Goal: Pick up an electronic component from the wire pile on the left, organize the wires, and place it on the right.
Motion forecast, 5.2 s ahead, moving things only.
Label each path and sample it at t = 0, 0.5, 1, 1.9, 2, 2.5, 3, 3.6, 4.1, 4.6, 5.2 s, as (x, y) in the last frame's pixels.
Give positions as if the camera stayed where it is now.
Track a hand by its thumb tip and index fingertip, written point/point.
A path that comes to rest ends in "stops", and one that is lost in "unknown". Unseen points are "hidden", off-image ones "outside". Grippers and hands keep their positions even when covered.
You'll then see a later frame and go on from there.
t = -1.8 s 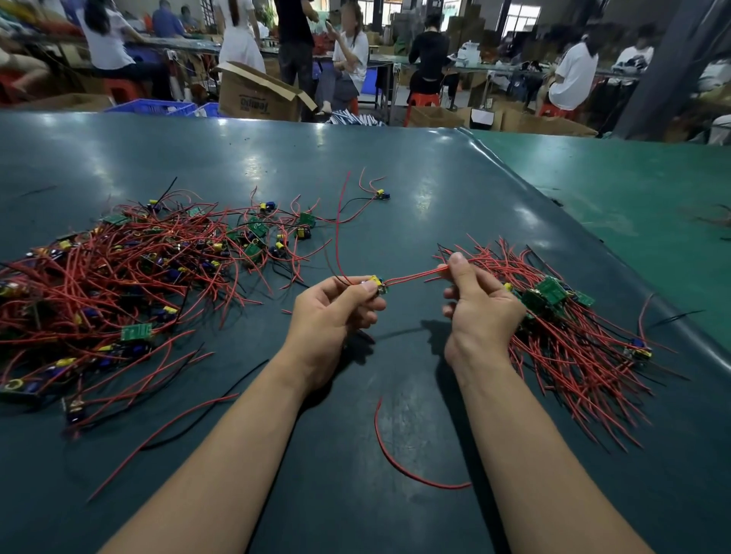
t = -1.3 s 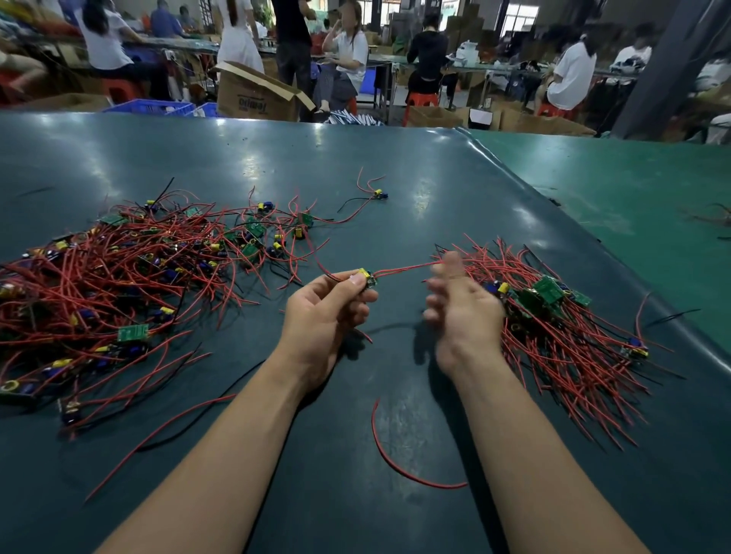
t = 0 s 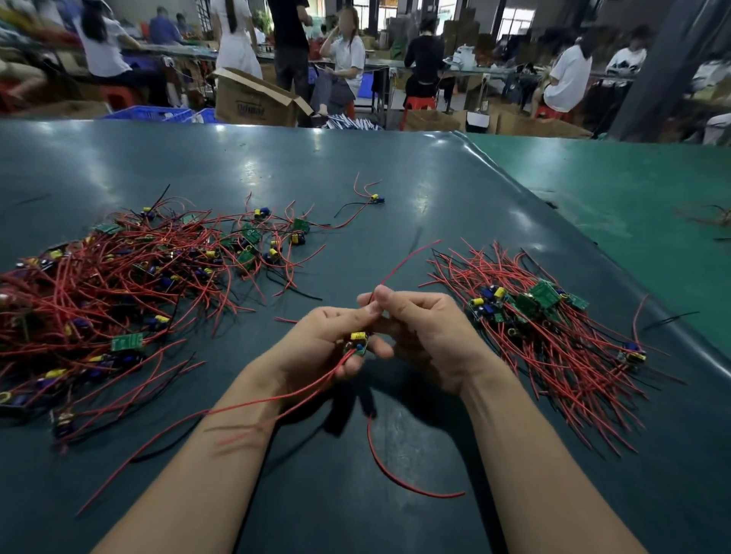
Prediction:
small circuit board with red and black wires: (358, 340) (364, 331) (370, 348) (372, 357) (370, 358) (363, 338) (367, 348) (341, 323) (513, 266) (506, 283) (506, 283)
left hand: (382, 306)/(398, 333) (374, 305)/(390, 319) (383, 322)/(402, 344) (383, 333)/(403, 355) (387, 335)/(405, 355) (372, 309)/(391, 325) (376, 322)/(395, 342) (357, 287)/(374, 283) (282, 254)/(308, 265) (306, 278)/(302, 290) (163, 328)/(174, 314)
right hand: (376, 293)/(358, 309) (375, 294)/(369, 302) (417, 275)/(409, 276) (435, 271)/(426, 272) (441, 268)/(428, 274) (387, 282)/(377, 293) (404, 279)/(404, 286) (341, 312)/(345, 329) (466, 262)/(468, 261) (403, 285)/(396, 288) (393, 291)/(387, 294)

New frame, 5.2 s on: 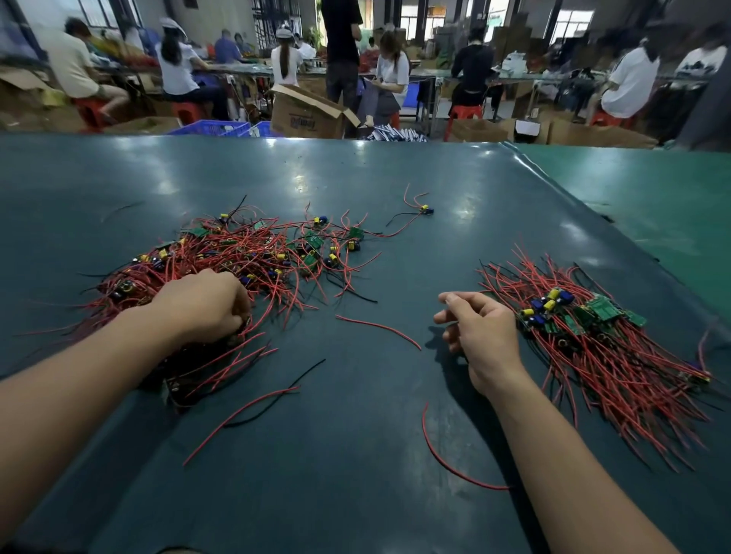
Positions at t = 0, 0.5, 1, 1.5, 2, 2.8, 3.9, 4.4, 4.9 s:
left hand: (244, 319)/(252, 308) (251, 317)/(256, 308) (222, 307)/(231, 306) (283, 236)/(287, 231) (417, 316)/(422, 300) (413, 293)/(416, 287) (407, 284)/(410, 287) (436, 313)/(422, 308) (416, 298)/(417, 299)
right hand: (446, 297)/(440, 300) (442, 297)/(436, 300) (442, 298)/(435, 302) (439, 297)/(433, 302) (431, 289)/(418, 301) (421, 298)/(419, 299) (427, 290)/(424, 285) (429, 288)/(429, 308) (433, 287)/(424, 289)

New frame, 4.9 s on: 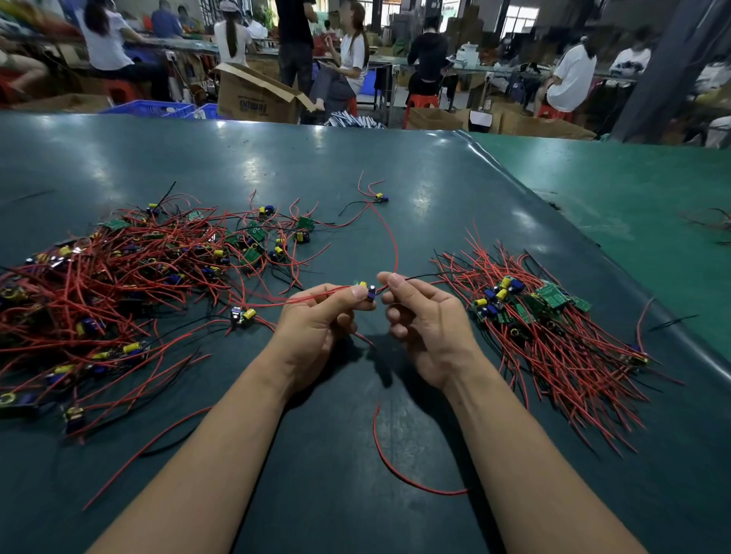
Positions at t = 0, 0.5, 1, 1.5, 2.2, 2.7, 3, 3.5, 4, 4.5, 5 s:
small circuit board with red and black wires: (368, 291) (377, 300) (362, 288) (357, 285) (340, 274) (365, 289) (362, 286) (356, 282) (351, 276) (358, 278) (349, 272)
left hand: (365, 293)/(366, 294) (387, 312)/(368, 316) (358, 289)/(361, 293) (354, 288)/(356, 288) (336, 274)/(338, 274) (366, 292)/(360, 294) (362, 289)/(360, 299) (358, 284)/(356, 287) (348, 278)/(349, 278) (355, 279)/(358, 278) (347, 272)/(349, 271)
right hand: (384, 280)/(375, 283) (385, 289)/(371, 301) (394, 271)/(383, 278) (437, 265)/(433, 265) (433, 267)/(430, 265) (393, 272)/(385, 277) (440, 259)/(422, 266) (446, 257)/(425, 267) (371, 282)/(368, 285) (376, 277)/(371, 279) (393, 266)/(390, 274)

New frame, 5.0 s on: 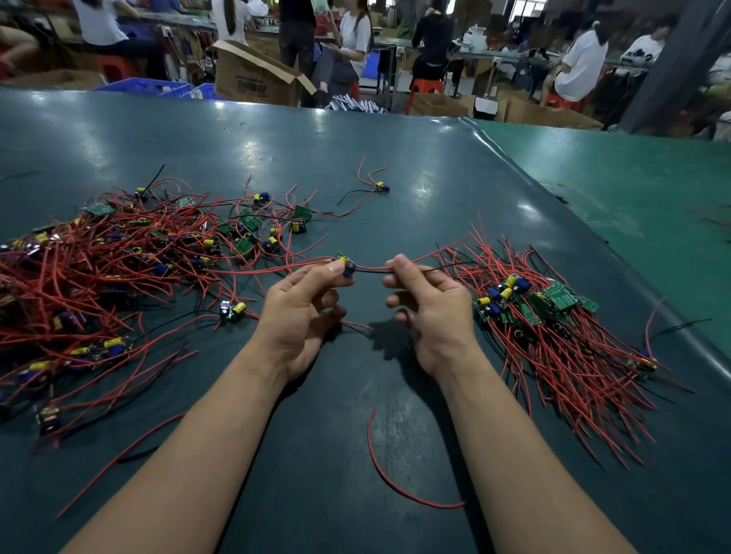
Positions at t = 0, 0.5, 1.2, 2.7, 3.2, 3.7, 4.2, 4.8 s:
small circuit board with red and black wires: (345, 266) (290, 247) (357, 271) (532, 279) hidden hidden hidden hidden
left hand: (343, 267)/(345, 266) (290, 249)/(287, 249) (354, 283)/(350, 257) (213, 267)/(210, 251) (199, 254)/(197, 253) (128, 273)/(129, 268) (122, 264)/(125, 258) (109, 237)/(118, 230)
right hand: (392, 261)/(388, 270) (438, 266)/(429, 271) (362, 288)/(354, 276) (513, 263)/(501, 274) (432, 265)/(411, 281) (401, 274)/(388, 288) (392, 277)/(381, 292) (383, 282)/(374, 296)

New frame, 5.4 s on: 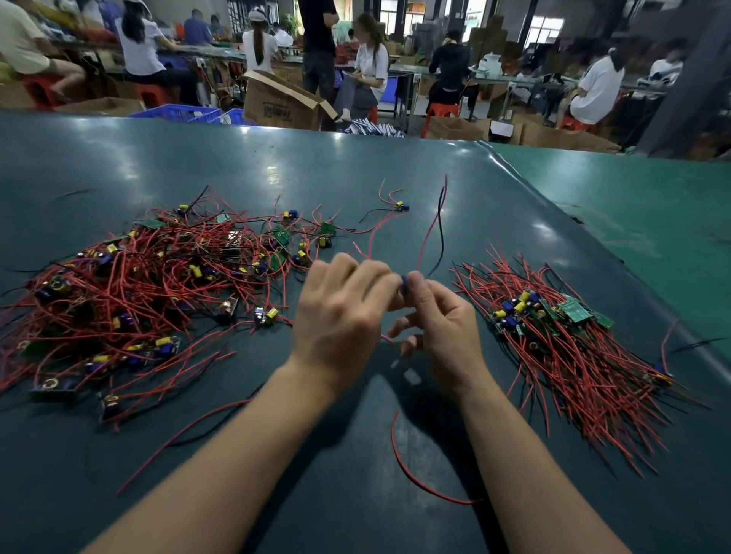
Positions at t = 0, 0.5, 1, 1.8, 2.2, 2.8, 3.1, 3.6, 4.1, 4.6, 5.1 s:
small circuit board with red and black wires: (403, 289) (390, 299) (388, 287) (399, 301) (395, 296) (395, 297) (398, 302) (398, 302) (385, 292) (378, 287) (390, 295)
left hand: (396, 281)/(388, 283) (397, 301)/(391, 298) (390, 294)/(385, 303) (405, 318)/(397, 307) (401, 308)/(392, 308) (402, 308)/(396, 305) (402, 311)/(395, 310) (405, 311)/(397, 310) (384, 300)/(381, 308) (380, 290)/(378, 307) (389, 302)/(388, 312)
right hand: (409, 274)/(392, 294) (401, 290)/(391, 283) (426, 274)/(416, 278) (411, 285)/(407, 300) (444, 282)/(429, 286) (464, 277)/(452, 269) (464, 279)/(456, 272) (500, 267)/(484, 285) (488, 265)/(489, 267) (433, 271)/(410, 287) (432, 276)/(434, 274)

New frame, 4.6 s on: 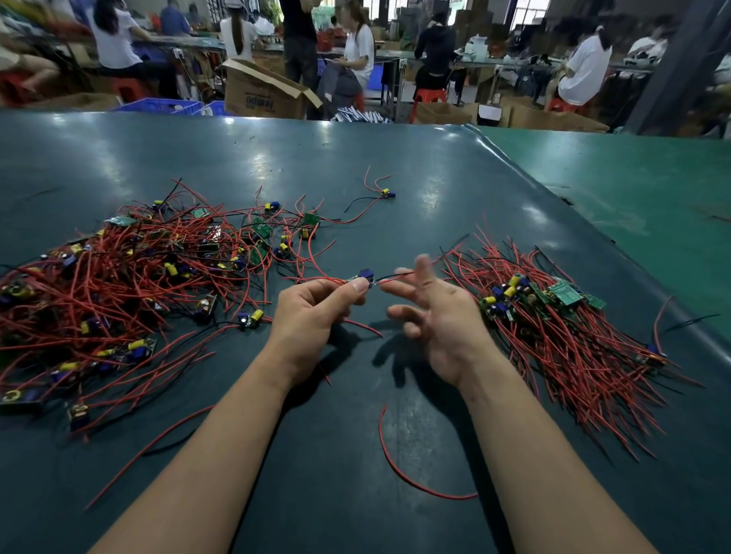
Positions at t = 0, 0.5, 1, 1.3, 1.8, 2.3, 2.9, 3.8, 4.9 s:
small circuit board with red and black wires: (362, 278) (375, 286) (339, 260) (311, 260) (386, 302) (393, 322) (390, 324) (383, 310) (412, 283)
left hand: (363, 280)/(362, 298) (374, 292)/(373, 303) (337, 268)/(340, 275) (310, 253)/(307, 257) (385, 298)/(391, 315) (403, 323)/(391, 337) (393, 323)/(385, 337) (388, 311)/(384, 321) (353, 302)/(351, 294)
right hand: (418, 259)/(396, 276) (418, 263)/(420, 261) (467, 258)/(470, 260) (450, 270)/(449, 264) (391, 275)/(378, 281) (434, 256)/(434, 271) (452, 253)/(465, 279) (401, 271)/(388, 281) (418, 258)/(408, 283)

